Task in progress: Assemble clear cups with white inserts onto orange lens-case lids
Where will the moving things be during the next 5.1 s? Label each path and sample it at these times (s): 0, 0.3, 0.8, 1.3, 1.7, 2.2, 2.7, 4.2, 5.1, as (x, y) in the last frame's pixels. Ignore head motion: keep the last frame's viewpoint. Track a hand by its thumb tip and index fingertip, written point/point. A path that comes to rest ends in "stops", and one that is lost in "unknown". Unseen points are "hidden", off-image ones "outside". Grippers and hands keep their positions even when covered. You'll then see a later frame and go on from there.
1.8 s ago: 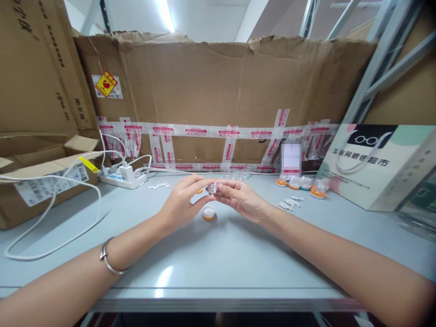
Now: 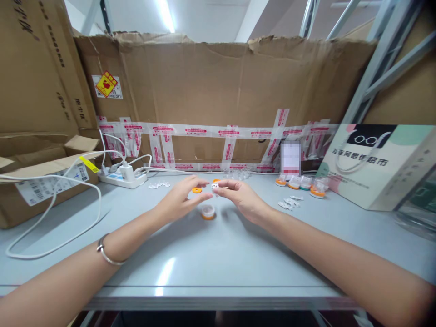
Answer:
white lens basket insert: (215, 186) (212, 196) (209, 203) (210, 199) (208, 205) (207, 206) (208, 206) (208, 195) (213, 199)
orange lid with white cap fitted: (208, 213) (209, 212) (209, 211) (209, 211) (209, 212) (208, 213) (209, 213) (209, 201) (213, 204)
clear plastic cup: hidden hidden hidden hidden hidden hidden hidden (243, 177) (217, 185)
left hand: (212, 199)/(212, 189) (212, 221)/(208, 210) (213, 219)/(207, 211) (213, 219)/(208, 211) (214, 218)/(208, 211) (213, 220)/(207, 213) (213, 220)/(208, 212) (215, 208)/(208, 198) (218, 209)/(220, 203)
right hand: (215, 190)/(214, 188) (211, 199)/(209, 193) (207, 206)/(205, 202) (210, 202)/(207, 198) (210, 206)/(206, 204) (210, 209)/(206, 207) (210, 209)/(207, 205) (243, 177)/(239, 176) (218, 184)/(212, 176)

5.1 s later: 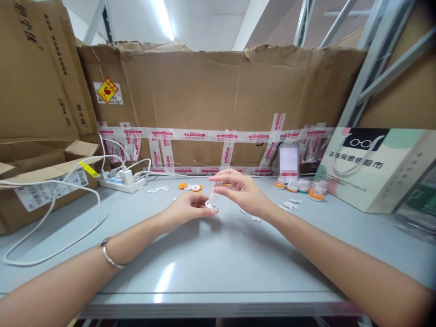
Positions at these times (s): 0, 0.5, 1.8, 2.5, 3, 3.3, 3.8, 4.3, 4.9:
orange lid with white cap fitted: (211, 208) (213, 206) (215, 207) (213, 206) (209, 202) (209, 208) (270, 185) (280, 190) (285, 190)
clear plastic cup: (215, 189) (213, 197) (215, 197) (216, 196) (210, 193) (210, 197) (269, 178) hidden hidden
left hand: (216, 213)/(218, 206) (217, 211)/(219, 206) (218, 211)/(220, 210) (216, 210)/(217, 207) (215, 205)/(210, 201) (216, 213)/(206, 208) (206, 198)/(201, 194) (166, 182)/(165, 185) (166, 188)/(169, 188)
right hand: (216, 188)/(209, 181) (214, 197)/(206, 189) (215, 197)/(210, 191) (210, 200)/(211, 193) (208, 200)/(209, 181) (208, 207)/(206, 193) (266, 181)/(265, 175) (278, 187)/(276, 180) (278, 182)/(282, 176)

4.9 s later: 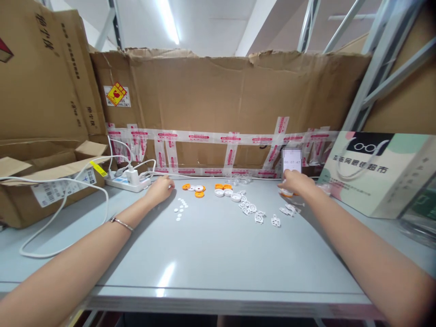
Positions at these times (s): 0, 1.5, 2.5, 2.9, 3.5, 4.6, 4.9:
left hand: (171, 188)/(174, 188) (161, 203)/(162, 203) (158, 199)/(163, 202) (163, 200)/(169, 201) (157, 206)/(165, 207) (155, 204)/(164, 206) (154, 204)/(164, 206)
right hand: (280, 185)/(284, 178) (238, 186)/(239, 188) (236, 189)/(237, 191) (235, 190)/(236, 192) (235, 191)/(236, 193) (219, 192)/(217, 193) (202, 196)/(198, 195)

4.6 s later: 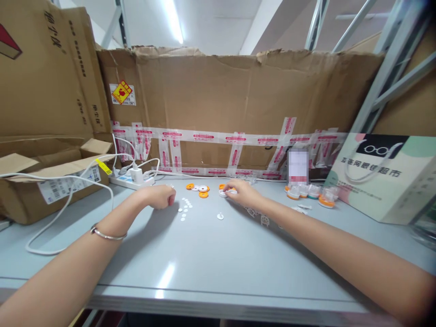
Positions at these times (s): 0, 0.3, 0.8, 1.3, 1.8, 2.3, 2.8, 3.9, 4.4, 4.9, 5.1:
orange lens-case lid: (204, 194) (203, 194) (228, 210) (223, 214) (220, 216) stops
small white gear: hidden hidden hidden hidden (193, 192) (213, 202) (218, 210) hidden (217, 215) (219, 213) hidden
left hand: (161, 204)/(170, 206) (160, 203)/(170, 206) (162, 204)/(171, 206) (163, 204)/(171, 206) (188, 196)/(192, 197) (208, 206)/(212, 204) (215, 212)/(221, 210) (218, 212)/(221, 214) (214, 202)/(213, 206) (217, 216)/(217, 214) (217, 216)/(220, 216)
right hand: (226, 193)/(223, 194) (208, 196)/(204, 195) (230, 214)/(230, 213) (224, 220)/(219, 213) (222, 222)/(216, 217) (218, 223)/(215, 210) (220, 221)/(218, 213) (219, 222)/(217, 215) (220, 219)/(219, 207) (221, 219)/(220, 213) (221, 219)/(219, 215)

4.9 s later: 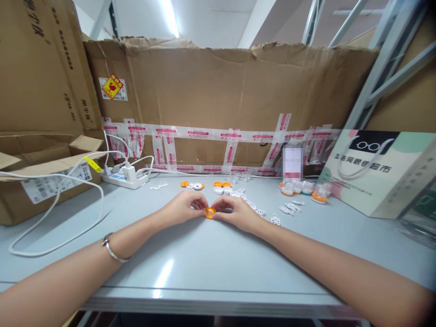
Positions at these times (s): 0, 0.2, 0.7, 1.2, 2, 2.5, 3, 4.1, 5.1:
small white gear: hidden hidden hidden hidden hidden (174, 207) (203, 205) (206, 210) hidden
left hand: (208, 213)/(208, 212) (208, 214)/(211, 213) (207, 214)/(213, 215) (207, 216)/(213, 217) (187, 192)/(191, 195) (172, 210)/(174, 208) (199, 207)/(200, 209) (200, 213)/(208, 215) (194, 216)/(206, 220)

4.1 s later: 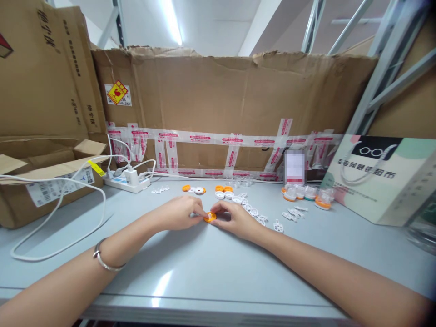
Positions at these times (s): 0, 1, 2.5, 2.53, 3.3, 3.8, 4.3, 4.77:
small white gear: hidden hidden (183, 210) (183, 211) (214, 205) (211, 215) (210, 215) hidden
left hand: (202, 219)/(210, 221) (197, 222)/(209, 226) (179, 210)/(182, 211) (178, 209)/(182, 211) (215, 205)/(215, 206) (206, 221)/(211, 221) (204, 220)/(211, 222) (205, 217)/(210, 220)
right hand: (213, 222)/(211, 216) (212, 223)/(208, 218) (214, 220)/(210, 213) (214, 220)/(210, 213) (219, 208)/(214, 206) (219, 216)/(214, 217) (219, 216)/(211, 217) (221, 212)/(213, 213)

